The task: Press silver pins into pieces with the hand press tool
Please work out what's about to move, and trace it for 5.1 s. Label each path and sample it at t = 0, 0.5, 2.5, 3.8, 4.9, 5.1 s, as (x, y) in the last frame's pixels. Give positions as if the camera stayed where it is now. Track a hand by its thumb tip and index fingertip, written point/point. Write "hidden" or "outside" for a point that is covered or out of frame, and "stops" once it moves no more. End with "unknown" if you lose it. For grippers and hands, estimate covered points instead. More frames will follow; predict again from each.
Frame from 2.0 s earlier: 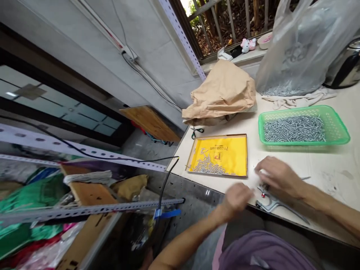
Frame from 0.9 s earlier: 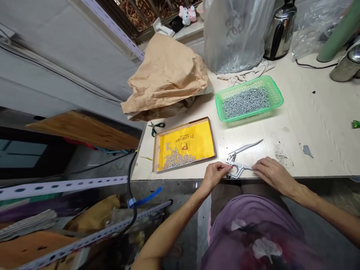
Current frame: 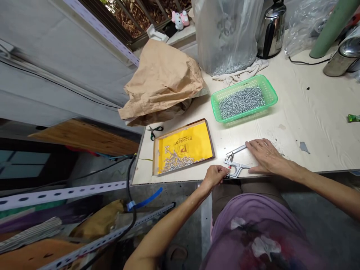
left hand: (231, 169)/(227, 174) (240, 169)/(238, 160) unknown
right hand: (247, 169)/(243, 145) (249, 166)/(246, 156) (218, 146)/(217, 154) (250, 169)/(246, 167) (247, 167)/(242, 153) (247, 167)/(243, 156)

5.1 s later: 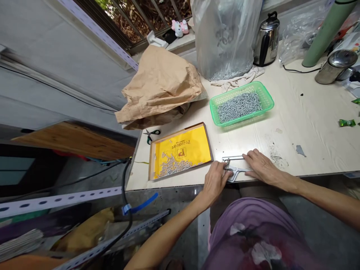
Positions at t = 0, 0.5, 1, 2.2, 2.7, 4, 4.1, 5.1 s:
silver hand press pliers: (236, 169) (246, 167) (244, 162) (227, 165) (227, 165) (238, 167) stops
left hand: (231, 172)/(229, 165) (244, 173)/(246, 159) (247, 169)/(246, 157) (205, 151)/(207, 150) (165, 139)/(167, 142) (229, 172)/(227, 178) (229, 173)/(228, 177) (232, 171)/(231, 167)
right hand: (246, 171)/(242, 160) (251, 170)/(248, 160) (250, 166)/(247, 156) (213, 138)/(211, 143) (237, 135)/(232, 130) (251, 167)/(248, 171) (251, 168)/(248, 171) (247, 169)/(244, 157)

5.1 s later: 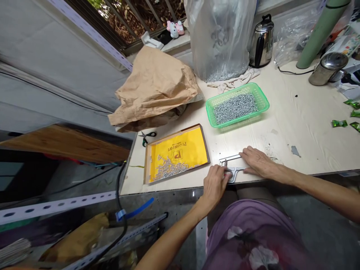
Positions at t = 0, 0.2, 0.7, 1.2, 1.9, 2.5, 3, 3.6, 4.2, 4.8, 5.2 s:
silver hand press pliers: (235, 169) (240, 166) (243, 167) (225, 168) (227, 158) (221, 172) (228, 172) (233, 167) stops
small silver pin: hidden hidden hidden hidden hidden hidden hidden (209, 164) (215, 169) (221, 174) (227, 175)
left hand: (229, 173)/(227, 169) (238, 172)/(239, 157) (240, 171)/(239, 166) (248, 181)/(248, 168) (221, 179)/(221, 179) (163, 156)/(166, 159) (166, 160)/(165, 161) (204, 164)/(206, 164) (216, 174)/(218, 171) (222, 174)/(221, 176) (229, 174)/(226, 178)
right hand: (243, 170)/(240, 159) (245, 173)/(239, 158) (249, 169)/(246, 169) (248, 157)/(246, 155) (219, 172)/(222, 176) (221, 102)/(219, 103) (245, 175)/(241, 173) (251, 161)/(249, 164) (255, 163)/(250, 165) stops

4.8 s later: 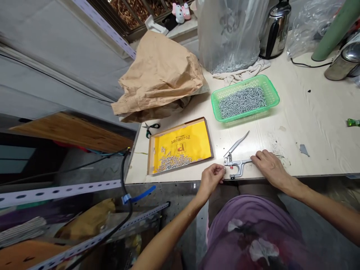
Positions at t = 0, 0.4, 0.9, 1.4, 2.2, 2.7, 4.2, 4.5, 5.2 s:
silver hand press pliers: (240, 163) (239, 164) (239, 163) (240, 164) (239, 164) (245, 161) (237, 154) (229, 153) (235, 161)
small silver pin: (224, 169) (231, 170) (231, 169) (232, 170) (231, 171) hidden hidden hidden hidden
left hand: (226, 169)/(225, 171) (233, 169)/(229, 173) (234, 170)/(230, 174) (235, 172)/(231, 175) (230, 170)/(228, 177) (247, 165)/(247, 146) (267, 181)/(261, 159) (233, 163)/(235, 153) (178, 153)/(181, 156)
right hand: (260, 160)/(254, 161) (259, 161)/(254, 162) (259, 162)/(254, 163) (252, 166)/(246, 152) (250, 163)/(248, 152) (256, 167)/(249, 150) unknown

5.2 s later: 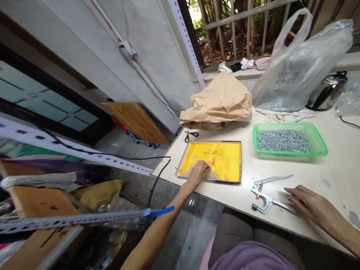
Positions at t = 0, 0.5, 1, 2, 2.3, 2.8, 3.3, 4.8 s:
silver hand press pliers: (267, 199) (269, 200) (270, 200) (270, 202) (271, 203) (283, 201) (285, 204) (263, 201)
small silver pin: hidden (258, 197) (259, 201) (256, 204) (255, 205) hidden hidden hidden
left hand: (208, 167)/(209, 171) (261, 199)/(256, 201) (260, 201)/(256, 203) (255, 204)/(255, 208) (256, 203)/(254, 208) (276, 206)/(283, 189) (278, 204)/(280, 204) (201, 160)/(203, 160)
right hand: (289, 197)/(281, 192) (287, 208)/(283, 211) (290, 210)/(283, 212) (279, 210)/(275, 178) (281, 209)/(280, 189) (283, 209)/(280, 195) (287, 204)/(284, 208) (275, 164)/(267, 160)

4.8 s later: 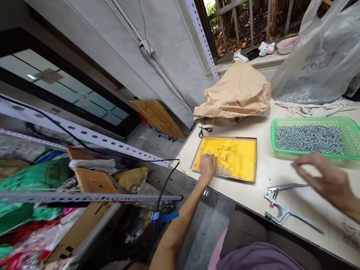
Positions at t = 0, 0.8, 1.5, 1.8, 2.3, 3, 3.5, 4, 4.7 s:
silver hand press pliers: (280, 207) (286, 211) (281, 208) (281, 208) (281, 208) (280, 208) (279, 206) (291, 210) (292, 205)
left hand: (214, 157)/(215, 157) (255, 197)/(260, 195) (271, 209)/(268, 210) (275, 211)/(270, 211) (274, 210)/(268, 211) (272, 211)/(269, 213) (272, 210)/(268, 213) (296, 220)/(303, 200) (296, 211)/(295, 196)
right hand: (297, 167)/(287, 162) (316, 219)/(303, 213) (313, 225)/(298, 217) (312, 224)/(298, 217) (310, 225)/(299, 221) (305, 223)/(300, 219) (296, 215)/(297, 192) (300, 223)/(301, 201) (302, 213)/(301, 199)

